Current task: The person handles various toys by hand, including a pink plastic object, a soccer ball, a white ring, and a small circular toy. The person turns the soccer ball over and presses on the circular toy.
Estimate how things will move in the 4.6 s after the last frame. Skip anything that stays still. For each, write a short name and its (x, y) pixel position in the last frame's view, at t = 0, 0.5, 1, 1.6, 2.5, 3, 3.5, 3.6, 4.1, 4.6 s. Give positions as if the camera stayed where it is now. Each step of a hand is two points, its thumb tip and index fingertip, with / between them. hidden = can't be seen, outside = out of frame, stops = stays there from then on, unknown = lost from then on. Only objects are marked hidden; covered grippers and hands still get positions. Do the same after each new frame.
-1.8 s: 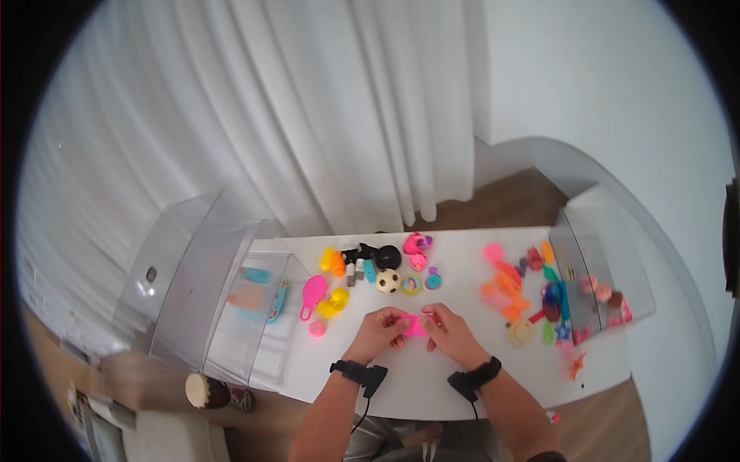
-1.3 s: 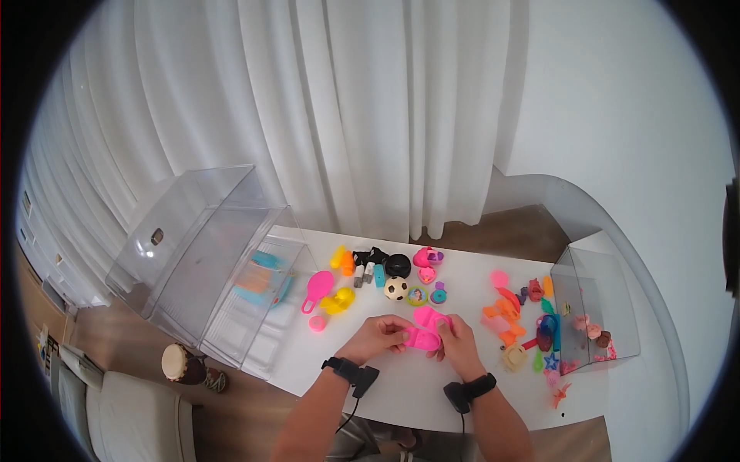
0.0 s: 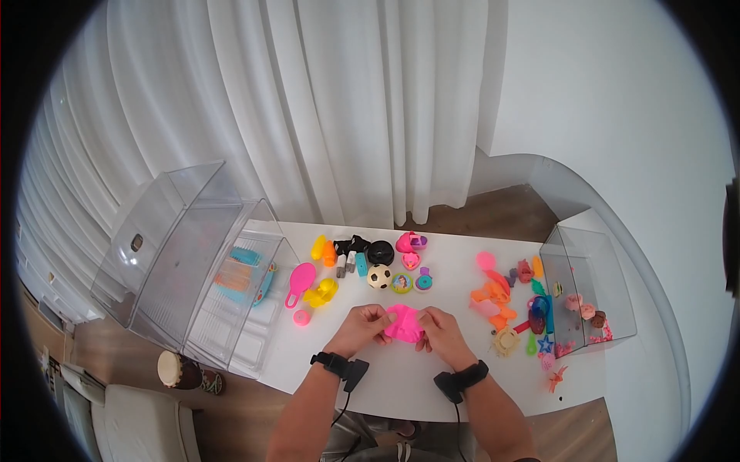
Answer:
left hand: (394, 315)/(390, 324) (395, 322)/(392, 305) (395, 321)/(394, 307) (394, 314)/(388, 321) (394, 318)/(394, 313) (389, 312)/(391, 310) (386, 310)/(390, 308) (387, 310)/(389, 310) (391, 318)/(390, 314) (395, 316)/(393, 316)
right hand: (419, 313)/(417, 324) (424, 311)/(418, 321) (420, 316)/(414, 325) (413, 321)/(411, 324) (422, 310)/(411, 315) (398, 341)/(410, 304) (402, 334)/(409, 314) (404, 330)/(411, 314) (426, 311)/(421, 309) (422, 317)/(413, 315)

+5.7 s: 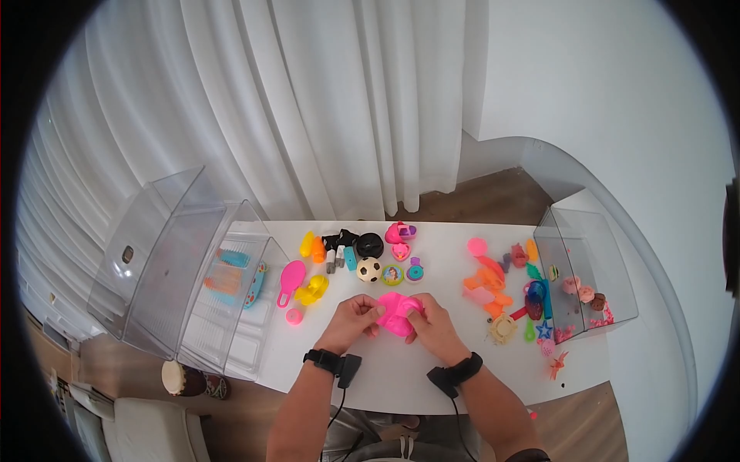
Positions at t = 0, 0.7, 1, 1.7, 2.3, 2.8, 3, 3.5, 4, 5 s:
right hand: (406, 312)/(407, 305) (410, 310)/(401, 310) (395, 322)/(400, 306) (415, 305)/(410, 298) (411, 310)/(402, 304) (396, 327)/(400, 307) (403, 314)/(405, 306) (409, 306)/(404, 315) (395, 320)/(400, 308) (410, 308)/(402, 317)

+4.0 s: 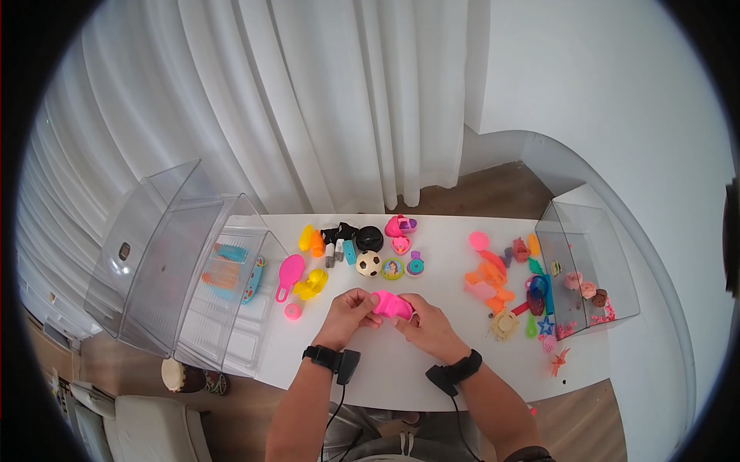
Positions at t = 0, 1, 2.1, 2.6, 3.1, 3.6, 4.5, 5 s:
right hand: (396, 316)/(401, 303) (410, 303)/(403, 312) (409, 302)/(403, 304) (401, 309)/(397, 305) (415, 299)/(411, 303) (410, 305)/(398, 310) (413, 300)/(407, 308) (405, 305)/(402, 309)

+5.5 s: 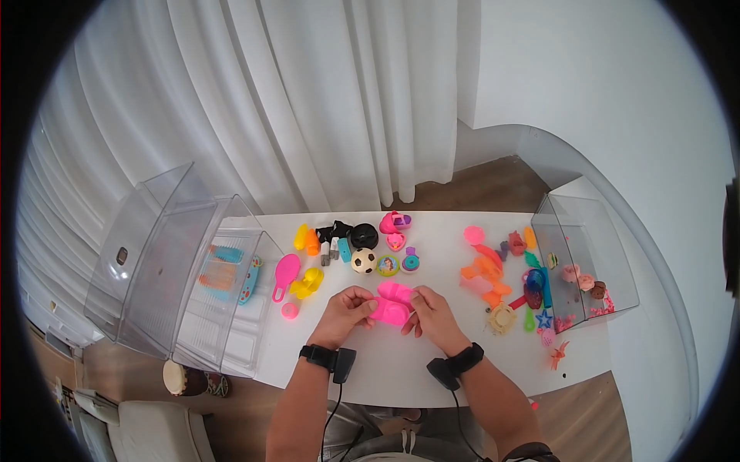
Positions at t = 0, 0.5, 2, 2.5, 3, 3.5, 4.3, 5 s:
right hand: (412, 293)/(406, 302) (402, 300)/(397, 312) (391, 318)/(394, 297) (412, 296)/(406, 295) (397, 304)/(394, 306) (413, 291)/(410, 292) (407, 296)/(399, 302) (401, 301)/(406, 306)

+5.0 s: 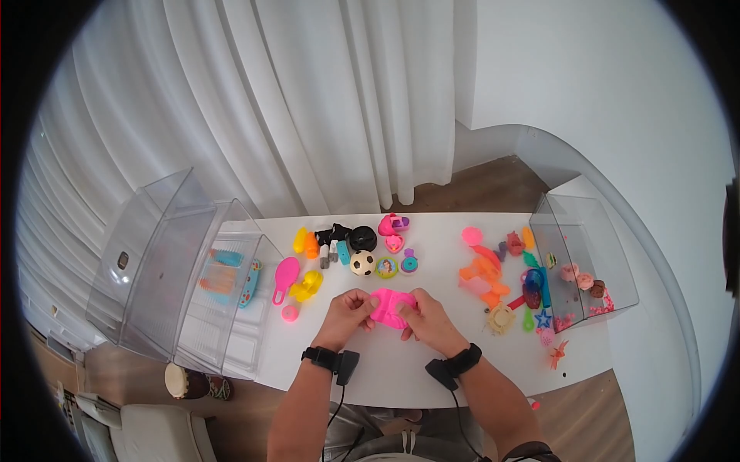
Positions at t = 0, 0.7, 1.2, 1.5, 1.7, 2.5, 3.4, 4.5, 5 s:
right hand: (400, 303)/(404, 308) (408, 297)/(400, 311) (395, 310)/(399, 306) (411, 295)/(409, 301) (411, 295)/(407, 302) (397, 309)/(400, 306) (402, 300)/(398, 307) (404, 303)/(401, 310) (388, 327)/(396, 295)

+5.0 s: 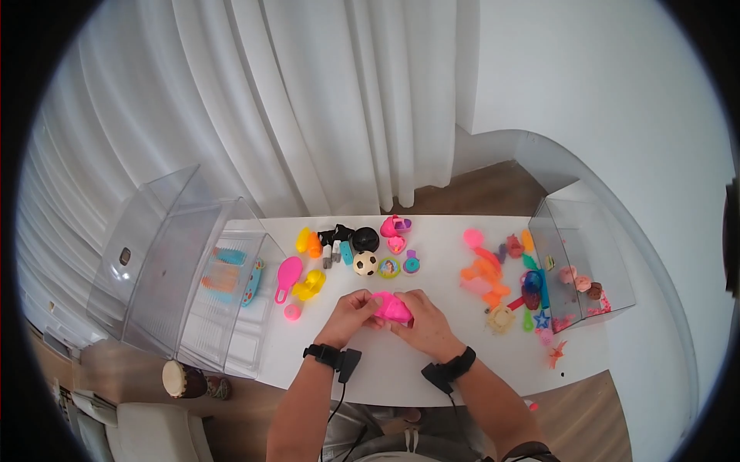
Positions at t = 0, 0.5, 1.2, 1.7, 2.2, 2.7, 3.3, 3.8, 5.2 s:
pink plastic toy car: (392, 308) (387, 317) (443, 244) (442, 239) (444, 246) stops
small black and white soccer ball: (365, 263) (365, 263) (365, 263) (365, 263) (365, 263) (365, 263) (365, 263) (365, 263) (411, 293)
left hand: (381, 298)/(380, 306) (382, 308)/(383, 315) (370, 299)/(373, 300) (375, 303)/(376, 301) (372, 301)/(375, 301) (376, 306)/(376, 307) (373, 305)/(366, 298) (348, 292)/(344, 291) (411, 320)/(390, 281)
right hand: (390, 326)/(399, 294) (385, 328)/(390, 300) (443, 256)/(454, 246) (441, 247)/(453, 240) (408, 303)/(417, 301) (400, 316)/(407, 311) (400, 315)/(406, 312) (363, 276)/(377, 248) (403, 305)/(415, 278)

